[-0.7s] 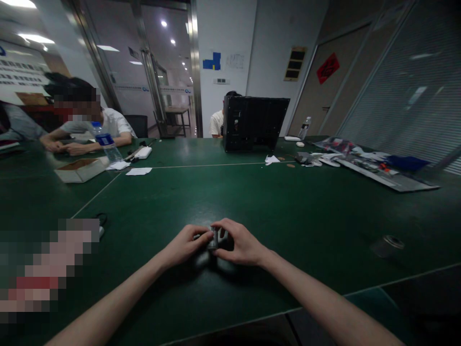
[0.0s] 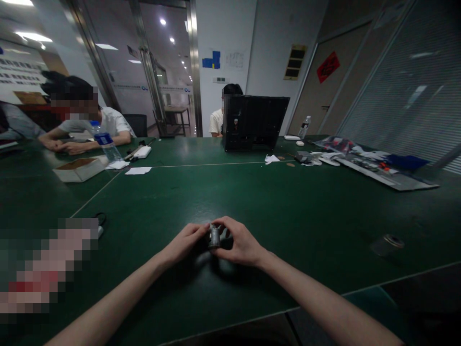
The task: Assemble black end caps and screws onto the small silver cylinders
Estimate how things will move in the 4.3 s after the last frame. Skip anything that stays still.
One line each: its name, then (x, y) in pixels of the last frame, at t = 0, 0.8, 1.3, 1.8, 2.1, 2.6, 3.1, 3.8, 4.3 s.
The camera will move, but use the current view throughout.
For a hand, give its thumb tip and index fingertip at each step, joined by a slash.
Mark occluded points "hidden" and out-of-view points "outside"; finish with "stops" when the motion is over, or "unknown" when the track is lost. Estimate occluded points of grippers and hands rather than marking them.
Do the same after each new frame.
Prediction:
left hand: (212, 225)/(213, 242) (215, 233)/(220, 231) (215, 233)/(219, 230) (216, 240)/(217, 232) (216, 239)/(214, 233) (214, 242)/(213, 236) (215, 249)/(212, 241) stops
right hand: (215, 253)/(211, 227) (215, 243)/(215, 225) (214, 244)/(214, 225) (219, 248)/(209, 227) (220, 248)/(208, 228) (218, 248)/(210, 234) (217, 241)/(215, 240) (224, 244)/(222, 242) (222, 246)/(218, 236)

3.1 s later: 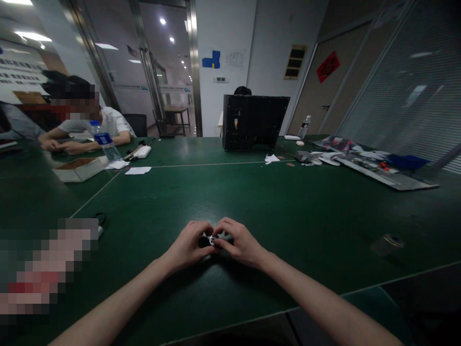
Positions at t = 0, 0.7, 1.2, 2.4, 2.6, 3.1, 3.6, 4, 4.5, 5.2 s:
left hand: (215, 249)/(212, 241) (215, 251)/(212, 236) (213, 248)/(212, 237) (216, 253)/(212, 240) (214, 255)/(212, 238) (211, 252)/(211, 238) (210, 247)/(212, 236) (209, 246)/(211, 236) (205, 245)/(211, 237) (203, 244)/(210, 236)
right hand: (216, 241)/(214, 240) (224, 244)/(222, 242) (222, 246)/(218, 236) (215, 249)/(210, 237) (216, 247)/(208, 236) (217, 250)/(209, 237) (216, 248)/(208, 236) (215, 249)/(208, 235) stops

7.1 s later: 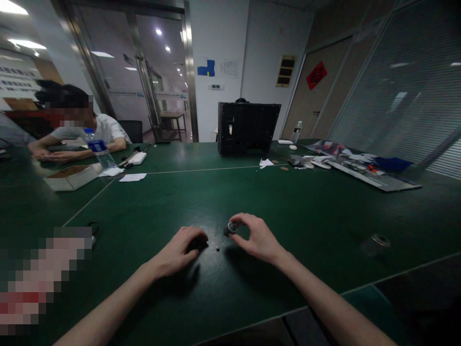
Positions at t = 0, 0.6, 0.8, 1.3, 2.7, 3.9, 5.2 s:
small silver cylinder: (230, 229) (344, 217) (338, 221) stops
tiny metal screw: (218, 248) (218, 248) (218, 248) (218, 248) (209, 243) (208, 246) hidden
left hand: (196, 252)/(207, 242) (198, 251)/(207, 241) (197, 251)/(207, 242) (197, 252)/(207, 242) (207, 246)/(207, 246) (209, 250)/(204, 247) (210, 255)/(205, 251)
right hand: (232, 235)/(230, 226) (343, 220)/(343, 216) (339, 223)/(338, 218) unknown

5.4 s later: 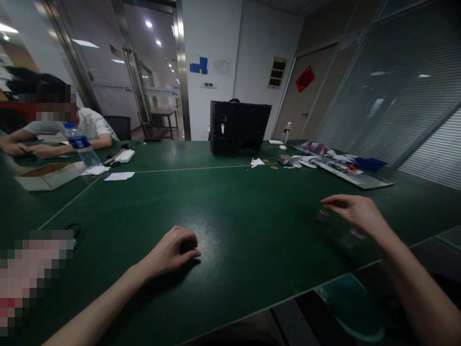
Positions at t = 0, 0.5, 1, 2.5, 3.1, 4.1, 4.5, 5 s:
larger silver cylinder: (352, 237) (352, 237) (352, 237) (351, 237) (260, 225) (201, 249) (200, 249) (198, 246)
right hand: (323, 208)/(321, 206) (331, 209)/(327, 209) (329, 210)/(326, 209) (349, 239)/(347, 233) (264, 236)/(254, 219) (202, 269)/(193, 236) (207, 264)/(193, 237) (200, 266)/(193, 238)

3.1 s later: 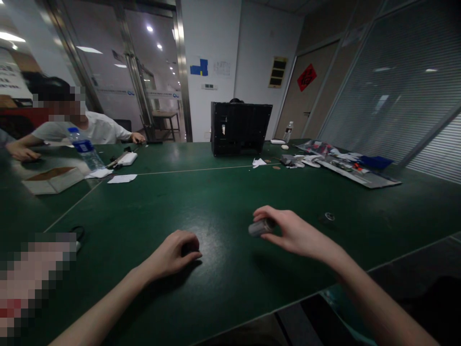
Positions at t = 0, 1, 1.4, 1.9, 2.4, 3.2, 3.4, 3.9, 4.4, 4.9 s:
larger silver cylinder: (261, 228) (202, 252) (202, 251) (199, 249) (197, 250) (197, 252) (196, 252) (194, 252) (195, 252) (198, 247)
left hand: (201, 255)/(198, 252) (202, 263)/(201, 248) (200, 261)/(198, 251) (200, 259)/(199, 251) (197, 259)/(199, 248) (199, 261)/(199, 251) (198, 260)/(200, 251) (195, 262)/(200, 250) (196, 261)/(199, 250) (202, 260)/(197, 250)
right hand: (266, 238)/(256, 220) (204, 271)/(195, 239) (209, 266)/(195, 239) (202, 269)/(195, 240) (205, 265)/(193, 234) (201, 270)/(192, 237) (202, 270)/(192, 238) (203, 268)/(193, 237) (204, 268)/(192, 237) (205, 265)/(194, 239)

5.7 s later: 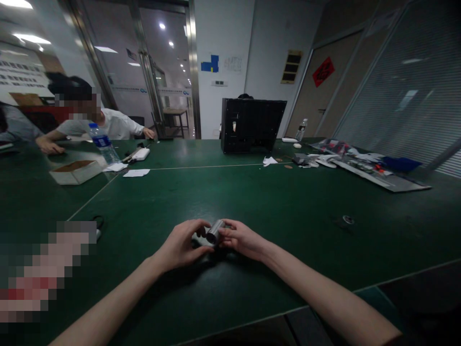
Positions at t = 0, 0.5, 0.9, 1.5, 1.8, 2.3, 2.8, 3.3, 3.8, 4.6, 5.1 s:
left hand: (211, 249)/(211, 231) (211, 247)/(210, 231) (211, 249)/(211, 230) (210, 249)/(211, 237) (211, 248)/(211, 238) (210, 248)/(212, 238) (209, 250)/(213, 234) (211, 241)/(212, 231) (208, 231)/(209, 219) stops
right hand: (219, 232)/(216, 227) (219, 231)/(214, 231) (216, 240)/(213, 221) (218, 250)/(209, 226) (217, 250)/(210, 227) (217, 252)/(208, 231) (217, 251)/(209, 229) (215, 252)/(210, 224) (214, 247)/(213, 221) (218, 239)/(218, 220) (219, 239)/(218, 228)

